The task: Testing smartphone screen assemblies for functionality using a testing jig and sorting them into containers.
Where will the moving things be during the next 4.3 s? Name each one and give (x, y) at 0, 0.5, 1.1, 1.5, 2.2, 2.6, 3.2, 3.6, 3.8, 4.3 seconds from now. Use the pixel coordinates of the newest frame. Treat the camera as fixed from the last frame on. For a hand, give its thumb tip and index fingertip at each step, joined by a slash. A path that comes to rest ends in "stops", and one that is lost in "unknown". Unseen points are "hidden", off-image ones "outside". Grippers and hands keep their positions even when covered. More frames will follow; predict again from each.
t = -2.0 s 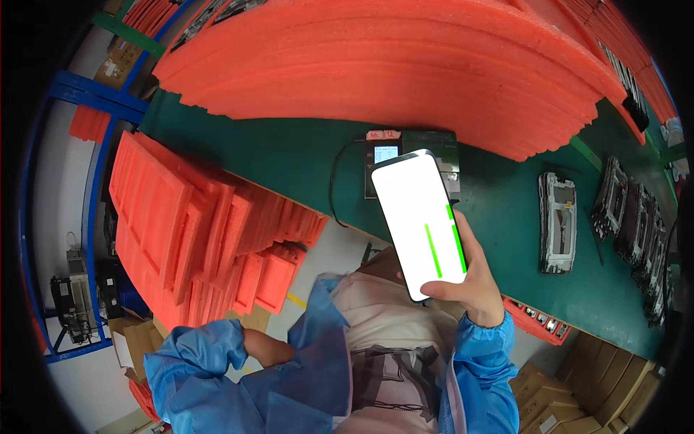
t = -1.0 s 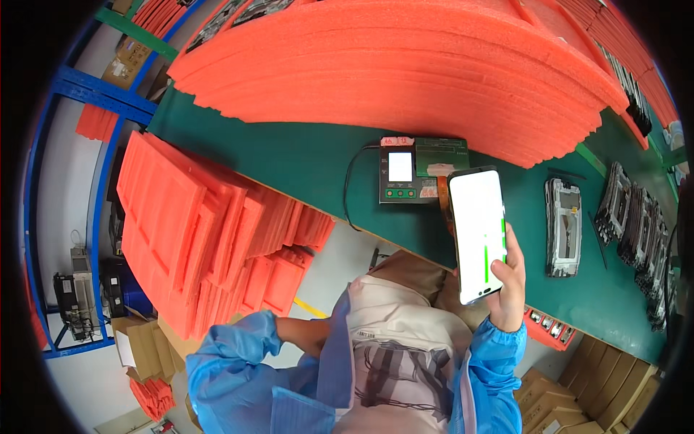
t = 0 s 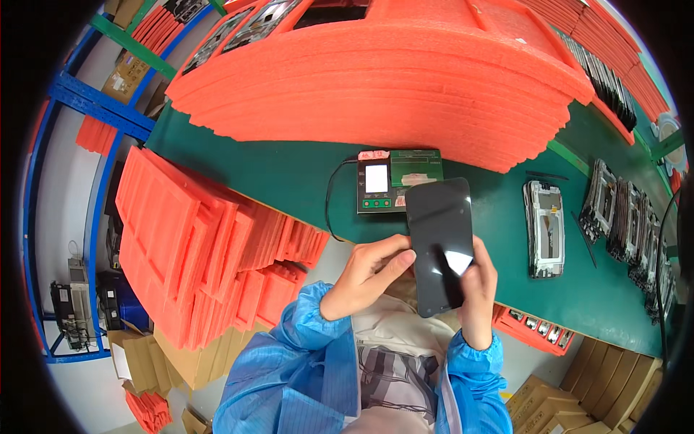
smartphone screen assembly: (442, 246) (461, 282) (451, 289) (471, 304) (316, 11) (334, 2) outside (334, 6) stops
smartphone screen assembly: (545, 228) (545, 228) (545, 228) (545, 228) (545, 228) (545, 228) (545, 228) (546, 228) (552, 238) (473, 243)
orange flex ribbon cable: (419, 208) (419, 208) (418, 206) (416, 224) stops
left hand: (417, 263)/(420, 251) (419, 257)/(420, 247) (430, 258)/(431, 249) (414, 271)/(412, 247) outside outside outside (317, 28)/(318, 15) (373, 204)/(378, 200) (423, 250)/(427, 231)
right hand: (456, 264)/(458, 229) (419, 275)/(476, 234) (408, 281)/(468, 247) (417, 318)/(476, 255) (463, 265)/(491, 229) (468, 259)/(484, 236) (567, 235)/(577, 229) (562, 234)/(566, 229) (569, 245)/(575, 220) (486, 255)/(476, 246)

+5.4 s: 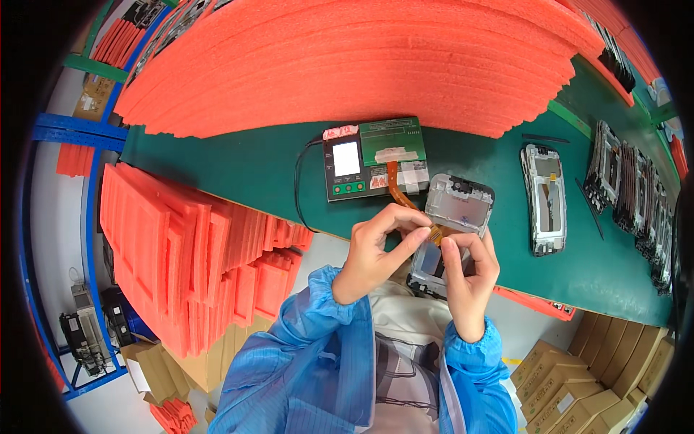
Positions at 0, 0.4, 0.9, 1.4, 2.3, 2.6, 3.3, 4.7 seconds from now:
smartphone screen assembly: (451, 233) (446, 237) (444, 240) (435, 268) (433, 206) stops
orange flex ribbon cable: (404, 201) (405, 199) (411, 205) (406, 210) (395, 178) stops
left hand: (421, 234)/(421, 221) (426, 240)/(425, 219) (346, 214)/(339, 190) (390, 254)/(406, 242) (400, 213)/(405, 207) (401, 213)/(407, 207) (394, 211)/(405, 206) (330, 210)/(332, 195)
right hand: (445, 242)/(447, 246) (439, 243)/(444, 244) (446, 245)/(446, 244) (464, 237)/(449, 238) (439, 237)/(447, 207) (438, 240)/(449, 209) (423, 260)/(448, 218) (453, 246)/(449, 223)

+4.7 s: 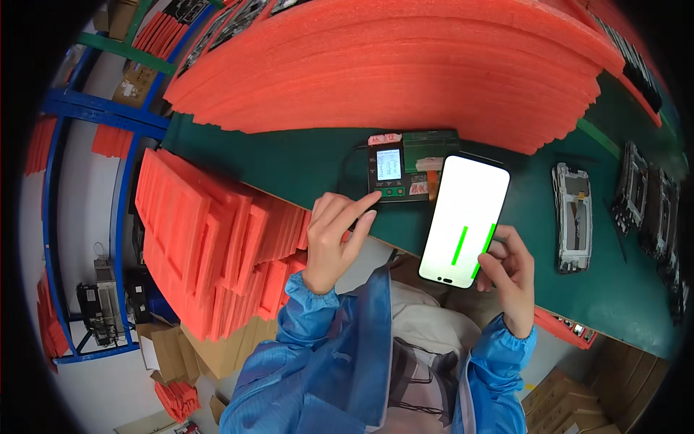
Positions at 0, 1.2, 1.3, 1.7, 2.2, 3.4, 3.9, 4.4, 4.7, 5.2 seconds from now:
smartphone screen assembly: (464, 220) (438, 280) (444, 290) (442, 284) (452, 47) outside stops
smartphone screen assembly: (573, 217) (573, 217) (573, 217) (573, 217) (573, 217) (569, 206) (563, 219) (481, 250) (466, 255) (468, 250)
orange flex ribbon cable: (433, 186) (430, 190) (439, 211) (433, 208) (433, 208) (433, 208) (437, 211) (436, 201) (444, 210) (438, 205)
left hand: (368, 211)/(371, 197) (431, 236)/(436, 227) (422, 240)/(429, 222) (427, 274)/(450, 233) (395, 44)/(387, 57) (406, 160)/(415, 156) (431, 239)/(432, 208) (447, 233)/(446, 213) (448, 236)/(447, 217) (449, 239)/(448, 219)
right hand: (482, 255)/(479, 233) (459, 283)/(466, 264) (460, 285)/(467, 265) (456, 281)/(462, 260) (473, 267)/(477, 239) (561, 230)/(594, 209) (570, 227)/(579, 194) (488, 255)/(489, 256) (460, 258)/(465, 261) (463, 254)/(466, 257)

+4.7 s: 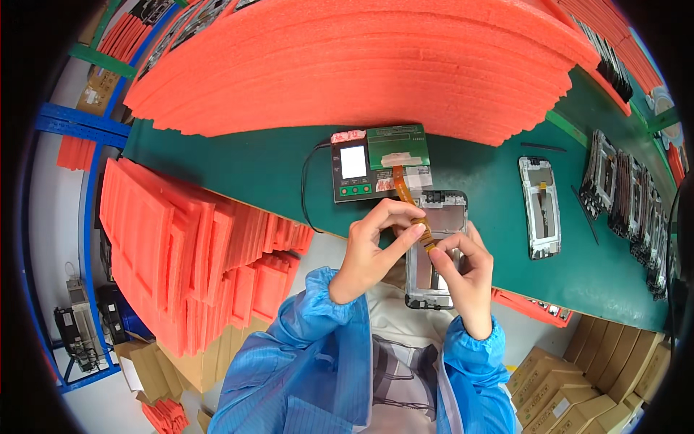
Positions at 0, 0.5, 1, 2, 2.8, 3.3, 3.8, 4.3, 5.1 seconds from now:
smartphone screen assembly: (437, 250) (438, 244) (438, 243) (438, 242) (437, 245) (441, 275) (439, 208) (433, 209) (432, 214)
orange flex ribbon cable: (412, 206) (406, 201) (405, 199) (404, 202) (415, 207) (415, 219) (408, 191) stops
left hand: (418, 232)/(416, 213) (419, 235)/(417, 215) (420, 232)/(416, 213) (421, 240)/(419, 215) (336, 212)/(332, 190) (403, 260)/(413, 244) (408, 218)/(408, 205) (397, 219)/(406, 203) (394, 225)/(405, 207)
right hand: (431, 253)/(437, 255) (434, 249)/(437, 251) (434, 247)/(436, 248) (433, 246)/(436, 247) (443, 243)/(439, 239) (469, 241)/(457, 229) (448, 238)/(450, 225) (435, 254)/(456, 201) (420, 273)/(467, 194)

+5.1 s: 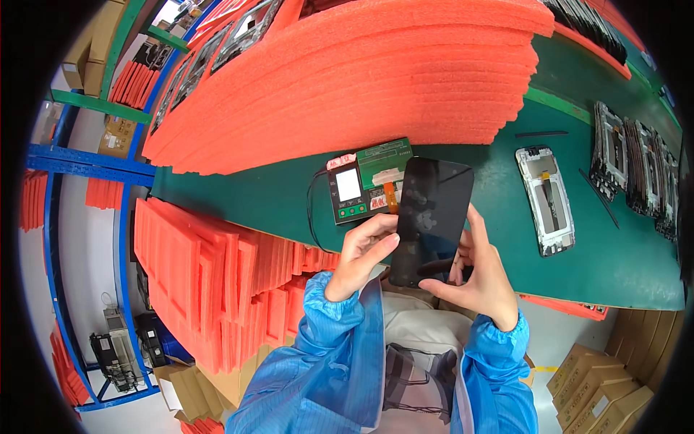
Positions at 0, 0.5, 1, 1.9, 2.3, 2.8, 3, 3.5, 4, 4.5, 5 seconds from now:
smartphone screen assembly: (432, 224) (440, 238) (417, 219) (440, 228) (440, 233) (426, 276) (422, 278) (421, 282) (448, 303) (270, 19) outside
orange flex ribbon cable: (391, 199) (391, 199) (391, 199) (391, 199) (391, 199) (391, 199) (404, 221) stops
left hand: (396, 238)/(406, 219) (400, 251)/(410, 233) (382, 231)/(392, 214) (339, 232)/(341, 217) (339, 231)/(338, 217) (394, 258)/(395, 249) (408, 255)/(409, 246) (409, 255)/(408, 248) (409, 263)/(403, 247) (257, 9)/outside outside
right hand: (426, 282)/(465, 198) (432, 262)/(459, 204) (434, 281)/(443, 221) (459, 242)/(454, 246) (459, 246)/(455, 249) (446, 286)/(441, 272) (441, 286)/(440, 271) (439, 290)/(440, 275) (449, 293)/(453, 282) (462, 247)/(462, 238) (459, 244)/(461, 238)

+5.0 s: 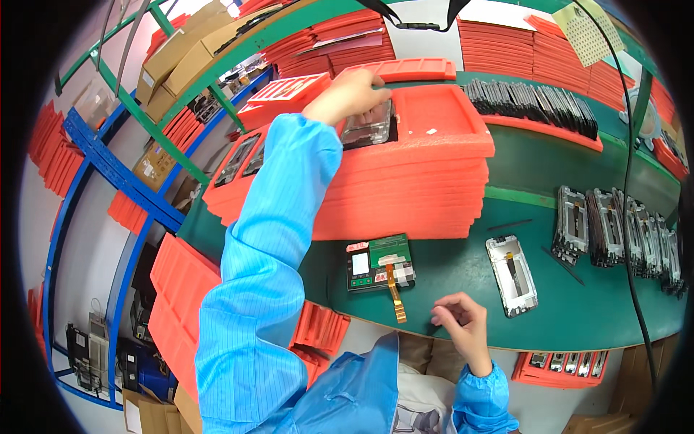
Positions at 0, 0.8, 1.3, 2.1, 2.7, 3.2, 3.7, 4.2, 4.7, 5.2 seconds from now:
smartphone screen assembly: (512, 276) (507, 279) (458, 311) (423, 330) (422, 330) (422, 330) (423, 339) (425, 289) (423, 290) (418, 286)
orange flex ribbon cable: (395, 294) (395, 294) (397, 292) (401, 294) (401, 292) (402, 294) (394, 295) (393, 274) stops
left hand: (386, 99)/(380, 91) (378, 308)/(380, 295) (406, 314)/(407, 301) (412, 314)/(409, 299) (413, 320)/(412, 301) (352, 296)/(351, 282) (389, 327)/(397, 314) (398, 299)/(402, 291) (392, 301)/(400, 292) (388, 297)/(393, 288)
right hand: (440, 310)/(442, 306) (513, 274)/(517, 248) (464, 307)/(460, 311) (420, 326)/(422, 333) (418, 324)/(419, 332) (422, 321)/(423, 323) (441, 303)/(427, 313) (447, 288)/(437, 294) (421, 307)/(435, 296) (409, 329)/(432, 278)

